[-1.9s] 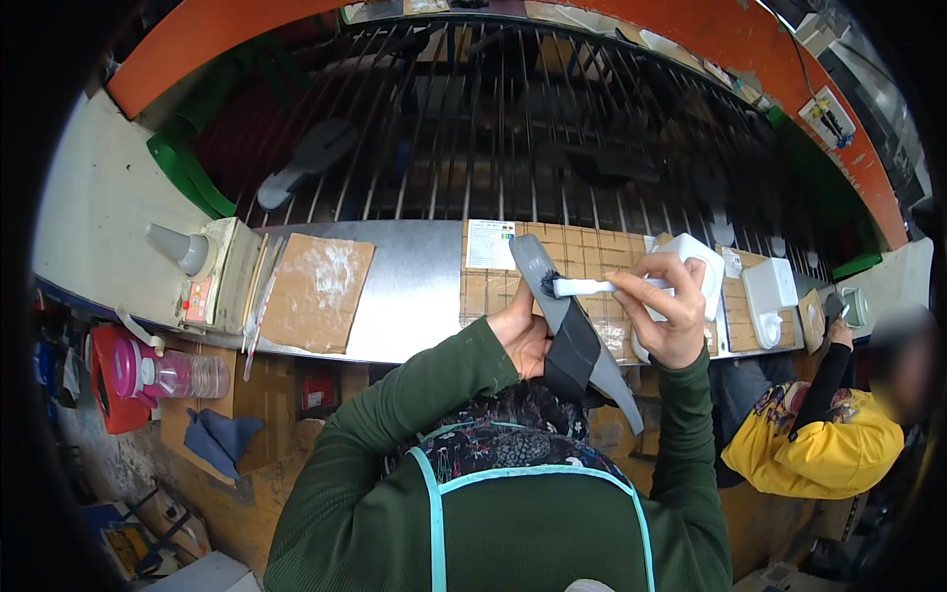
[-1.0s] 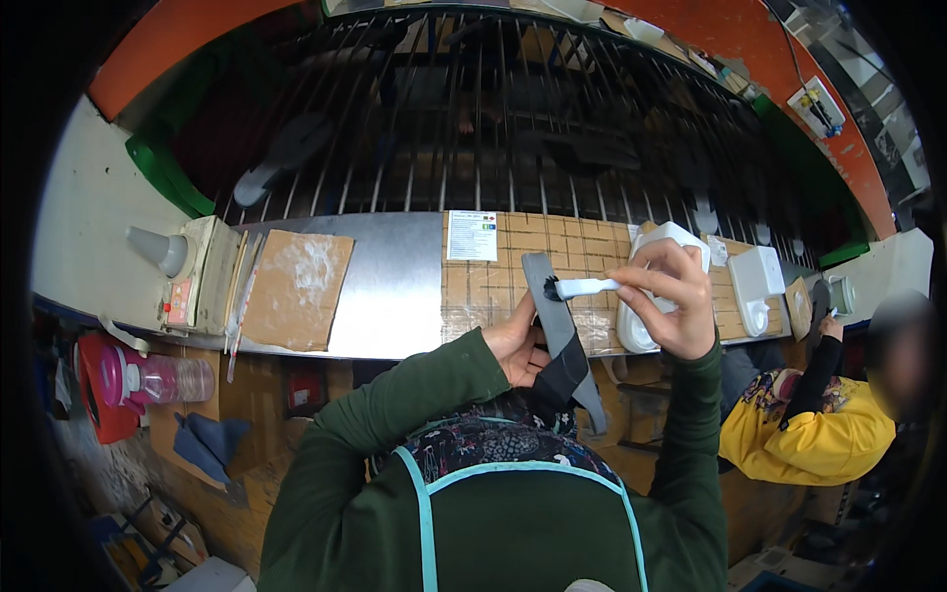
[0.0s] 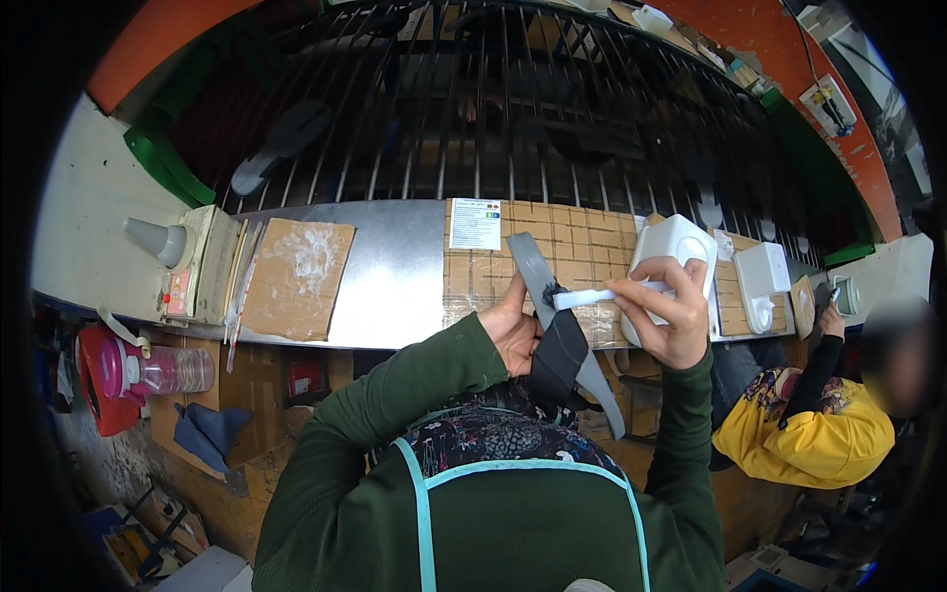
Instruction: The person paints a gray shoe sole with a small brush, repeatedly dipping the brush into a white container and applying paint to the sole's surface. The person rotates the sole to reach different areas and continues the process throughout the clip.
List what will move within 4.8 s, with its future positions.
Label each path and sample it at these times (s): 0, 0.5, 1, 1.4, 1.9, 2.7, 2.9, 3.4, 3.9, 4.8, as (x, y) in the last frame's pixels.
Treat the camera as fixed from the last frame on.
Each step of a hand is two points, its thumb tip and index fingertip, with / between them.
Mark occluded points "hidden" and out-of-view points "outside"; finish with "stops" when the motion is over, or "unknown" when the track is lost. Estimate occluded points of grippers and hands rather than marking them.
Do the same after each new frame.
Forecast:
gray sandal with black strap: (562, 336) (559, 334) (564, 342) (561, 341) (564, 343) (567, 340) (568, 339) (568, 343) (566, 340) (498, 267)
small white brush: (589, 297) (590, 315) (588, 283) (587, 300) (601, 277) (610, 289) (609, 267) (611, 296) (603, 272) (670, 336)
left hand: (518, 254)/(583, 304) (511, 248)/(582, 287) (528, 262)/(574, 326) (523, 264)/(575, 316) (532, 268)/(578, 321) (537, 265)/(581, 319) (546, 273)/(578, 321) (546, 282)/(579, 331) (560, 297)/(588, 304) (444, 218)/(472, 212)
right hand: (617, 300)/(614, 282) (619, 315)/(613, 296) (623, 289)/(615, 270) (618, 301)/(611, 285) (630, 283)/(627, 264) (636, 294)/(634, 272) (638, 277)/(635, 257) (640, 299)/(636, 281) (619, 281)/(619, 260) (648, 345)/(619, 346)

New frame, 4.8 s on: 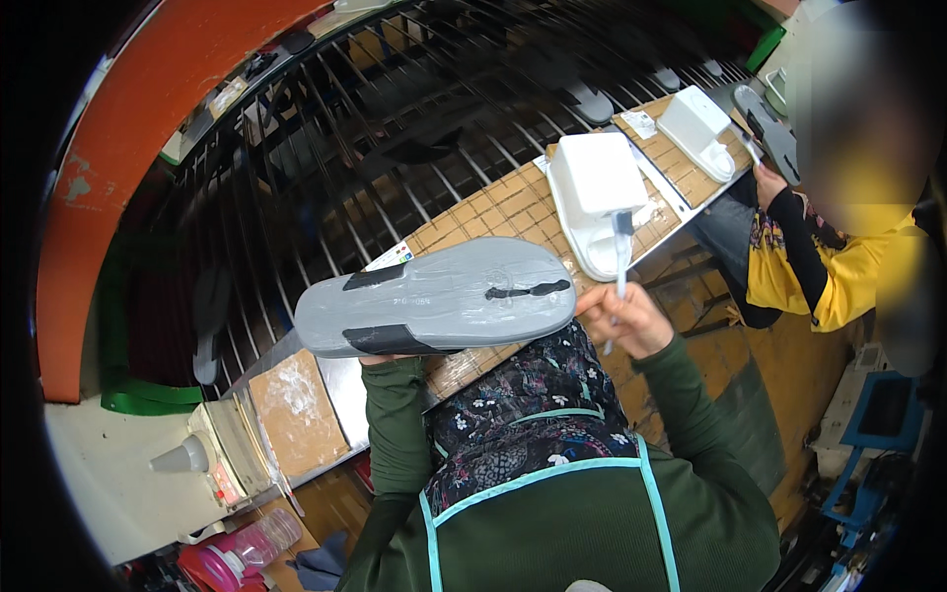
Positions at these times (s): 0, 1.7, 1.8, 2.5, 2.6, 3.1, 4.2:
gray sandal with black strap: (436, 300) (440, 337) (442, 330) (456, 297) stops
small white brush: (621, 269) (629, 281) (628, 278) (511, 315) (507, 308) (496, 254) (507, 256)
left hand: (361, 297)/(385, 270) (408, 354)/(400, 317) (411, 353)/(402, 315) (453, 331)/(431, 304) (453, 333)/(431, 308) (460, 340)/(439, 329) (459, 337)/(441, 325)
right hand: (603, 293)/(577, 310) (642, 281)/(638, 292) (640, 281)/(635, 293) (530, 324)/(526, 309) (523, 319)/(520, 304) (521, 267)/(520, 249) (537, 262)/(533, 240)

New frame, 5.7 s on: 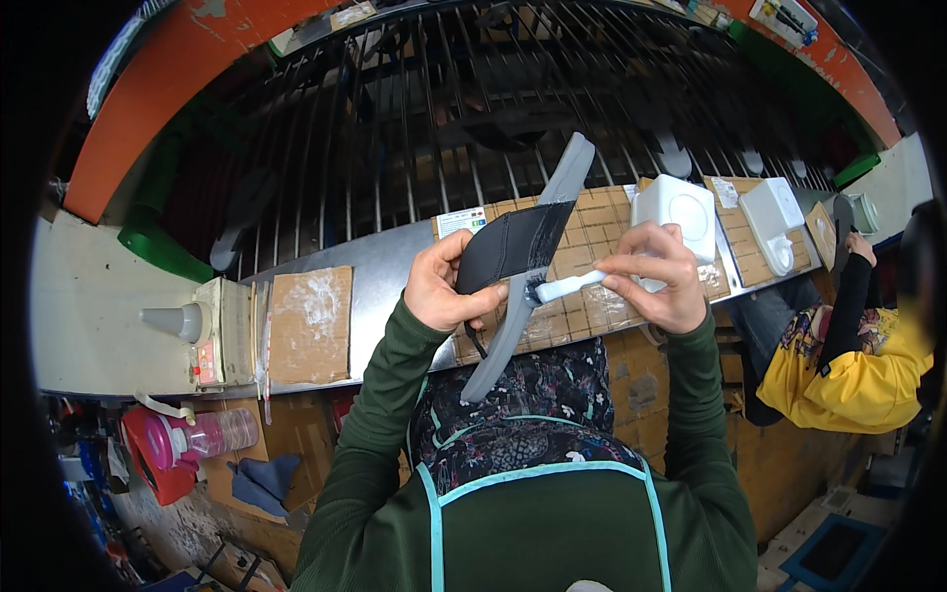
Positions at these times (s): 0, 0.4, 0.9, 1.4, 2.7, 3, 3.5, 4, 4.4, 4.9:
gray sandal with black strap: (522, 260) (522, 242) (521, 222) (516, 207) (444, 208) (443, 214) (457, 216) (448, 204) (443, 195) (462, 194)
small white brush: (573, 284) (570, 285) (567, 283) (562, 284) (561, 299) (555, 288) (553, 255) (557, 267) (559, 270) (561, 246)
left hand: (502, 289)/(493, 262) (503, 267)/(493, 241) (505, 242)/(487, 224) (503, 221)/(487, 204) (464, 235)/(423, 215) (468, 245)/(424, 225) (482, 261)/(438, 232) (476, 245)/(426, 218) (463, 225)/(418, 201) (463, 202)/(437, 192)
right hand: (603, 283)/(599, 264) (600, 284)/(598, 266) (595, 285)/(593, 263) (591, 286)/(589, 264) (579, 318)/(574, 301) (574, 305)/(574, 289) (577, 273)/(580, 252) (580, 287)/(583, 266) (580, 287)/(583, 266) (583, 267)/(587, 244)

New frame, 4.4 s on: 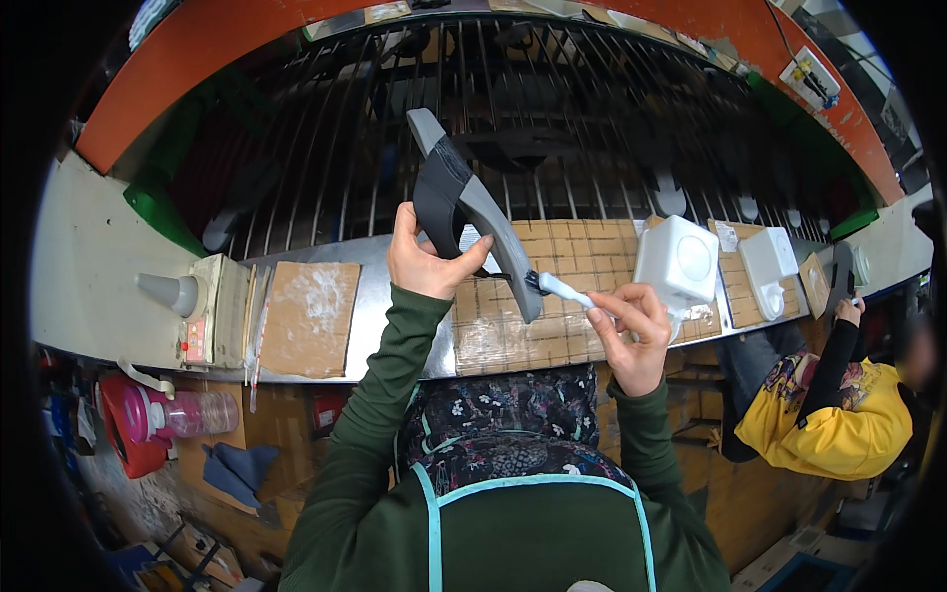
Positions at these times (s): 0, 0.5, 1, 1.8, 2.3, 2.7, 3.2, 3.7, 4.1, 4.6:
gray sandal with black strap: (468, 207) (484, 209) (516, 225) (508, 216) (514, 245) (519, 268) (524, 278) (525, 281) (521, 284) (476, 275)
small white brush: (570, 295) (575, 272) (576, 235) (563, 223) (551, 234) (550, 255) (549, 254) (554, 270) (567, 277) (579, 249)
left hand: (483, 239)/(442, 209) (484, 217)/(459, 203) (500, 201)/(491, 212) (489, 192)/(506, 209) (481, 226)/(499, 244) (483, 246)/(503, 263) (487, 258)/(511, 278) (486, 261)/(511, 277) (483, 261)/(513, 280) (443, 267)/(480, 254)
right hand: (588, 313)/(593, 293) (594, 294)/(600, 274) (602, 253)/(605, 231) (599, 232)/(594, 209) (585, 231)/(577, 211) (583, 247)/(572, 227) (587, 246)/(574, 224) (588, 262)/(576, 239) (598, 268)/(587, 246) (603, 257)/(598, 236)

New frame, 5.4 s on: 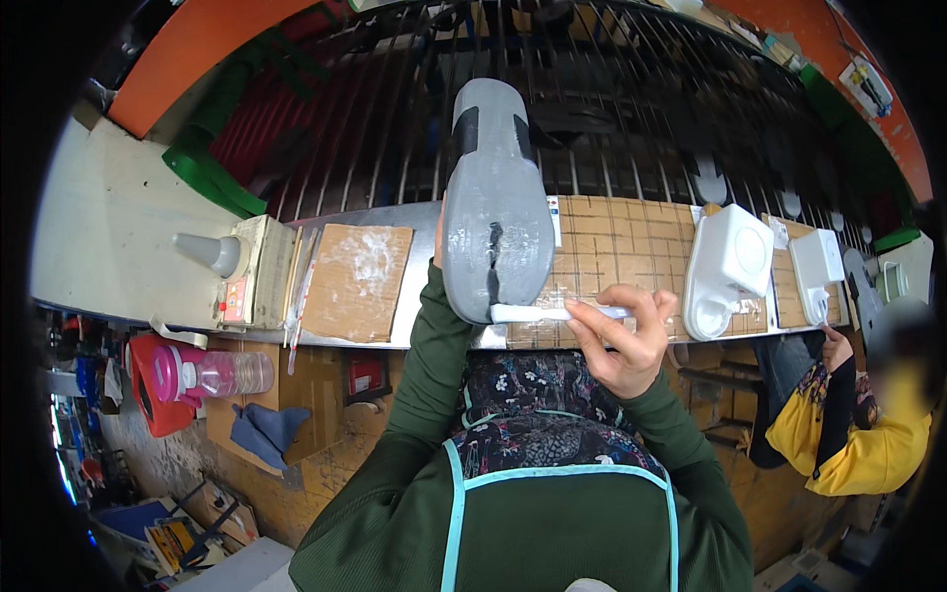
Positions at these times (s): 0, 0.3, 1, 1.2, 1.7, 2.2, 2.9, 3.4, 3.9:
gray sandal with black strap: (496, 203) (516, 210) (542, 242) (512, 229) (507, 226) (502, 224) (540, 218) (531, 212) (530, 207)
small white brush: (550, 314) (573, 243) (618, 175) (565, 265) (585, 268) (616, 241) (594, 230) (585, 255) (580, 284)
left hand: (462, 226)/(485, 194) (477, 221)/(497, 190) (503, 250)/(516, 203) (484, 252)/(491, 215) (478, 260)/(467, 227) (484, 258)/(471, 225) (527, 274)/(508, 219) (526, 263)/(509, 209) (529, 252)/(507, 204)
right hand: (574, 318)/(574, 294) (589, 269)/(592, 245) (620, 206)/(627, 185) (593, 264)/(593, 246) (609, 278)/(615, 257) (628, 269)/(633, 250) (606, 249)/(612, 232) (601, 271)/(607, 255) (596, 299)/(603, 281)

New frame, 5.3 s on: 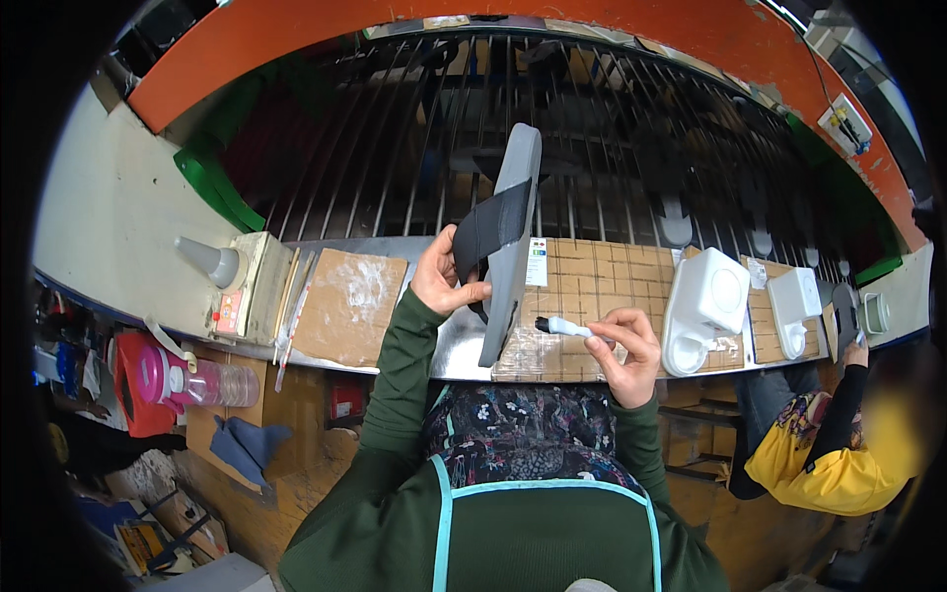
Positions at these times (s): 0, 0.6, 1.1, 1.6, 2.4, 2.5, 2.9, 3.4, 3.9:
gray sandal with black strap: (505, 238) (545, 256) (352, 178) (364, 156) stops
small white brush: (573, 329) (599, 228) (639, 310) (638, 318) (632, 322) (631, 321) (637, 303) (704, 277) (679, 280)
gray sandal with black strap: (496, 164) (496, 164) (496, 164) (496, 164) (496, 164) (496, 164) (513, 159) (568, 299) (555, 303)
left hand: (492, 290)/(475, 246) (500, 315)/(488, 268) (350, 198)/(366, 195) (350, 171)/(360, 172) (406, 189)/(413, 194) (413, 182)/(419, 187) (454, 148)/(449, 141) (465, 274)/(490, 284) (441, 280)/(476, 287)
right hand: (586, 339)/(590, 324) (617, 258)/(624, 240) (635, 325)/(621, 314) (633, 330)/(623, 321) (625, 332)/(618, 322) (624, 332)/(617, 322) (639, 316)/(621, 308) (682, 273)/(680, 285) (661, 277)/(660, 283)

